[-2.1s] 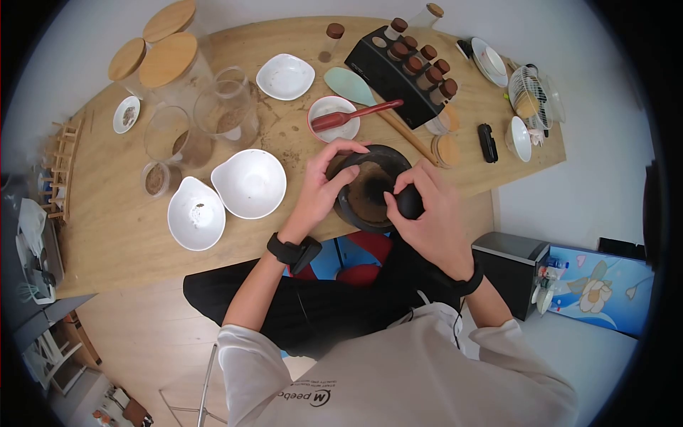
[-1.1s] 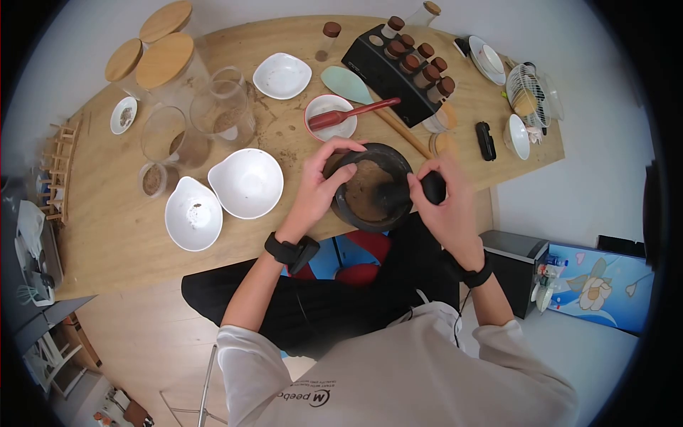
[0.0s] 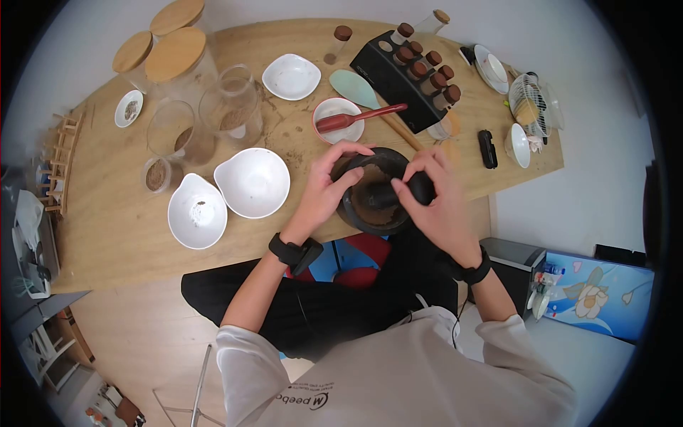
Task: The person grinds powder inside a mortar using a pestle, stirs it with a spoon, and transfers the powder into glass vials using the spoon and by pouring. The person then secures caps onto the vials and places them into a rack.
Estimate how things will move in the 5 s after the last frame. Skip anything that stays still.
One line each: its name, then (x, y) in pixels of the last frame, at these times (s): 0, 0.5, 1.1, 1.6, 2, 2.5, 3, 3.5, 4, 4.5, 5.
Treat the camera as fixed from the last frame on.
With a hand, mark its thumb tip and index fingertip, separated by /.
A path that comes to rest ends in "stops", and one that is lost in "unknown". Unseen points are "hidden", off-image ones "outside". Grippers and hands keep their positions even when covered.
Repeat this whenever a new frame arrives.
right hand: (399, 182)/(410, 175) (393, 186)/(404, 178) (388, 189)/(399, 178) (402, 178)/(416, 167) (395, 186)/(408, 172) (392, 181)/(403, 167) (399, 186)/(411, 173) (391, 186)/(404, 173) (391, 199)/(402, 184) (391, 194)/(401, 176) (387, 202)/(397, 185)

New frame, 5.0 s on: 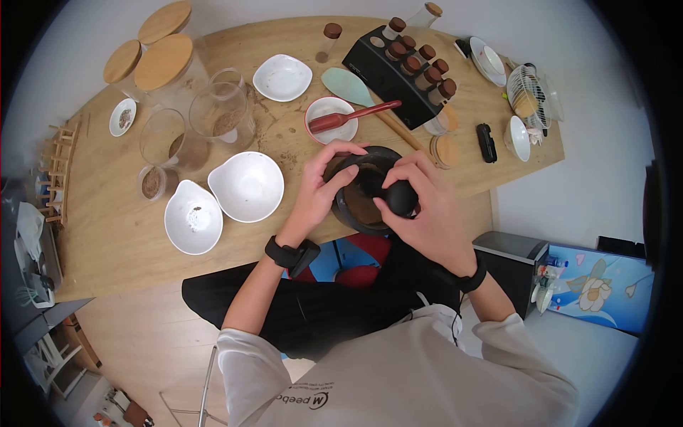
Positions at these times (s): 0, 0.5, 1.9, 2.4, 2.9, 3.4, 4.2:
black stone pestle: (390, 191) (390, 207) (407, 197) (400, 180) (392, 203) (399, 195) (407, 183)
right hand: (381, 203)/(391, 185) (388, 219)/(394, 202) (405, 194)/(412, 178) (401, 184)/(410, 168) (391, 209)/(397, 193) (398, 192)/(405, 175) (402, 181)/(412, 169)

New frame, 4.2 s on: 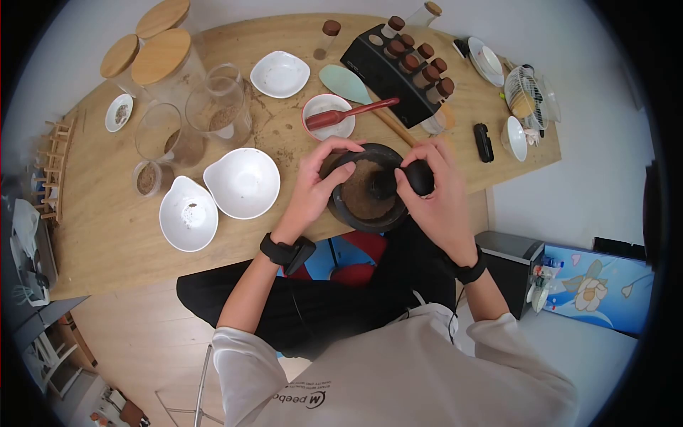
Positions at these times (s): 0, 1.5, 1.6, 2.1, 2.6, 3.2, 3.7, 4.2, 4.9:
black stone pestle: (404, 180) (388, 191) (396, 200) (399, 185) (406, 190) (410, 182) (393, 198) (407, 179) (395, 179)
right hand: (399, 179)/(410, 166) (392, 196)/(400, 186) (398, 196)/(407, 184) (397, 187)/(407, 174) (401, 188)/(414, 176) (410, 184)/(420, 172) (393, 203)/(402, 190) (402, 183)/(411, 172) (396, 185)/(407, 168)

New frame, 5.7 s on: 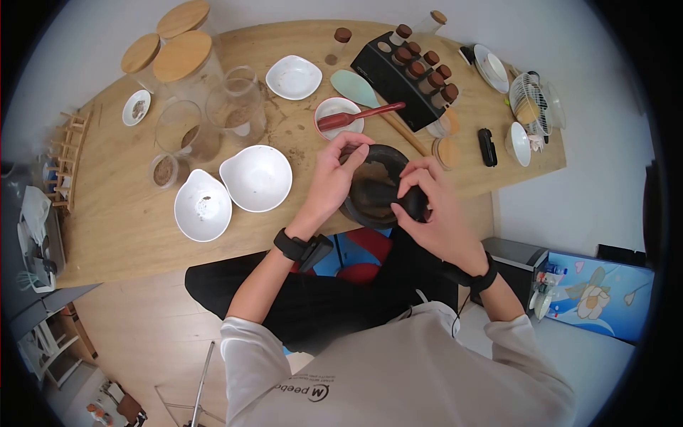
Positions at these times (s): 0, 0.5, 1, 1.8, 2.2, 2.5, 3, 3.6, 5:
black stone pestle: (395, 199) (415, 186) (396, 185) (398, 200) (404, 195) (402, 199) (401, 175) (410, 190) (416, 189)
right hand: (399, 205)/(405, 191) (412, 189)/(417, 176) (397, 198)/(404, 185) (401, 203)/(406, 190) (399, 196)/(404, 183) (401, 202)/(404, 192) (400, 181)/(407, 169) (403, 193)/(410, 180) (414, 186)/(422, 174)

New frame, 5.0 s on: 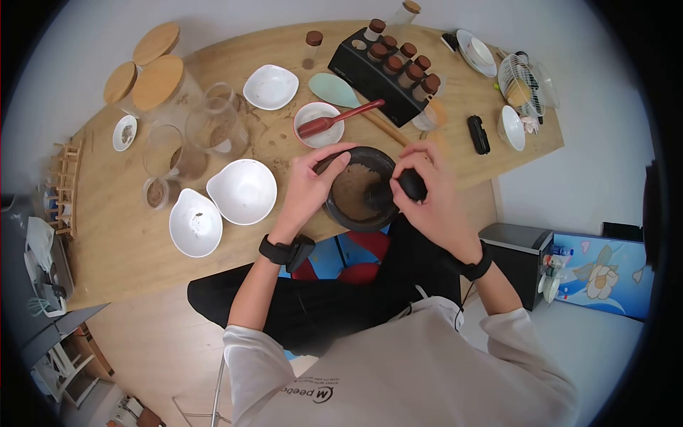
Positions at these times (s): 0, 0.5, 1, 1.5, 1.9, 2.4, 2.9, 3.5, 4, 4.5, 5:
black stone pestle: (398, 189) (377, 189) (394, 184) (376, 190) (380, 198) (394, 179) (371, 197) (375, 181) (386, 191) (373, 190) (389, 185)
right hand: (396, 185)/(402, 173) (374, 202)/(381, 190) (388, 187)/(396, 176) (376, 200)/(380, 187) (384, 201)/(390, 188) (392, 180)/(399, 167) (371, 206)/(373, 194) (375, 188)/(383, 175) (383, 186)/(389, 174) (376, 191)/(382, 178) (375, 189)/(383, 176)

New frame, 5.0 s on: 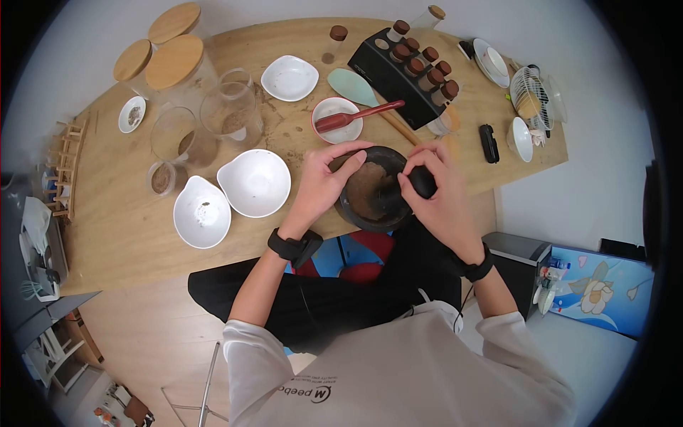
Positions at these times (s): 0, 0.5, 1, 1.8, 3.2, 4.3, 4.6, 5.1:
black stone pestle: (409, 187) (392, 196) (411, 187) (392, 194) (403, 201) (403, 183) (406, 182) (396, 199)
right hand: (395, 189)/(405, 177) (392, 205)/(399, 192) (403, 187)/(413, 175) (395, 195)/(405, 184) (401, 195)/(411, 183) (400, 194)/(407, 182) (401, 190)/(409, 179) (396, 200)/(406, 187)

